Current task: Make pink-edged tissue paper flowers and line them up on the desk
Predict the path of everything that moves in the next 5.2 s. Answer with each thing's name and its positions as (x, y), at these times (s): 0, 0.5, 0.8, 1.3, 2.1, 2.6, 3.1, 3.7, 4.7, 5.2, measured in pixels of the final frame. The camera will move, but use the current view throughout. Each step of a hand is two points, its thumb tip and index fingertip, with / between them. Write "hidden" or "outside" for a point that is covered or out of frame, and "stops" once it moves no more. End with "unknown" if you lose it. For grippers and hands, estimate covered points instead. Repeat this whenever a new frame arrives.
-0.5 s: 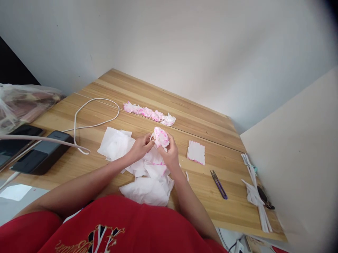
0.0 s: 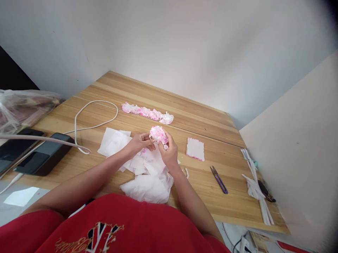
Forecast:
left hand: (156, 141)/(156, 140) (155, 137)/(150, 132) (154, 136)/(151, 137) (156, 139)/(154, 141) (156, 140)/(157, 140) (154, 137)/(156, 142) (153, 137)/(154, 144) (152, 139)/(153, 145) (151, 136)/(144, 145) (155, 141)/(151, 149)
right hand: (159, 141)/(161, 130) (171, 140)/(166, 135) (163, 142)/(155, 141) (160, 143)/(160, 141) (160, 143)/(155, 143) (160, 143)/(156, 143) (159, 143)/(155, 144) (170, 138)/(165, 136) (162, 138)/(162, 140) (161, 140)/(160, 139)

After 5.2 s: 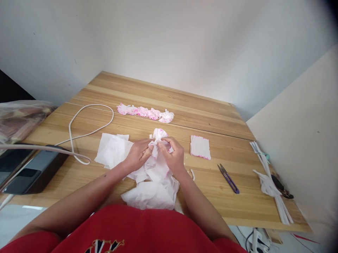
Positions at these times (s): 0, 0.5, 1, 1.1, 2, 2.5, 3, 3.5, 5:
pink-edged tissue paper flower: (158, 139) (156, 140) (156, 140) (158, 141) (154, 139) (152, 138) (152, 138) (155, 137) (151, 147)
left hand: (154, 146)/(150, 154) (152, 143)/(148, 153) (151, 143)/(146, 153) (152, 145)/(148, 155) (156, 144)/(152, 148) (146, 133)/(152, 139) (142, 130)/(152, 143) (152, 140)/(155, 146) (153, 160)/(149, 161)
right hand: (160, 144)/(160, 142) (159, 144)/(158, 145) (161, 142)/(161, 144) (160, 144)/(161, 148) (159, 143)/(162, 150) (168, 145)/(162, 137) (160, 148)/(157, 140) (164, 143)/(162, 145) (154, 154)/(151, 154)

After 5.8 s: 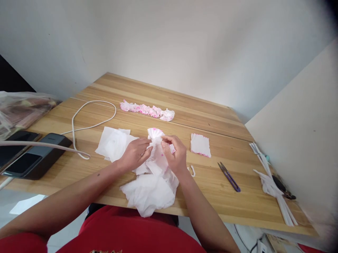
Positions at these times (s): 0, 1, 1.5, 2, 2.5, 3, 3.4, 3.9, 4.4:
pink-edged tissue paper flower: (156, 138) (156, 140) (152, 141) (154, 141) (151, 138) (149, 135) (151, 136) (141, 134) (133, 132)
left hand: (151, 147)/(147, 156) (150, 148)/(151, 154) (143, 136)/(138, 150) (152, 143)/(150, 149) (148, 137)/(149, 144) (140, 128)/(149, 139) (150, 141)/(148, 146) (135, 128)/(139, 129) (127, 126)/(134, 122)
right hand: (163, 143)/(161, 140) (158, 145)/(158, 149) (167, 143)/(160, 146) (159, 142)/(164, 151) (158, 143)/(161, 151) (166, 141)/(161, 143) (160, 141)/(161, 148) (174, 137)/(164, 141) (154, 149)/(152, 151)

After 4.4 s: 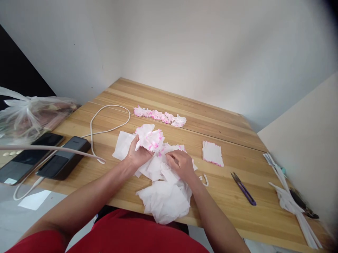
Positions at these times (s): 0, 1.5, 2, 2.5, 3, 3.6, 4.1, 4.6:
pink-edged tissue paper flower: (149, 138) (153, 139) (154, 141) (156, 144) (157, 145) (175, 152) (166, 149) (165, 150)
left hand: (144, 133)/(150, 129) (148, 137)/(152, 136) (150, 139)/(154, 136) (152, 141)/(155, 137) (153, 140)/(156, 138) (170, 142)/(173, 145) (162, 139)/(164, 141) (163, 137)/(165, 143)
right hand: (168, 156)/(166, 158) (163, 158)/(162, 159) (162, 158)/(162, 157) (162, 157)/(162, 158) (162, 158)/(162, 158) (165, 157)/(162, 157) (174, 154)/(173, 159) (183, 151)/(179, 147)

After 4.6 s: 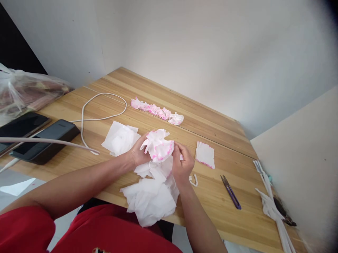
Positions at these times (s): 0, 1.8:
pink-edged tissue paper flower: (158, 145) (170, 145)
left hand: (157, 132)/(159, 138) (167, 148)/(159, 152)

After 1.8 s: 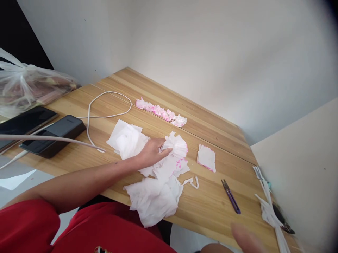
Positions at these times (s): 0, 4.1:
left hand: (171, 149)/(163, 152) (164, 136)/(158, 151)

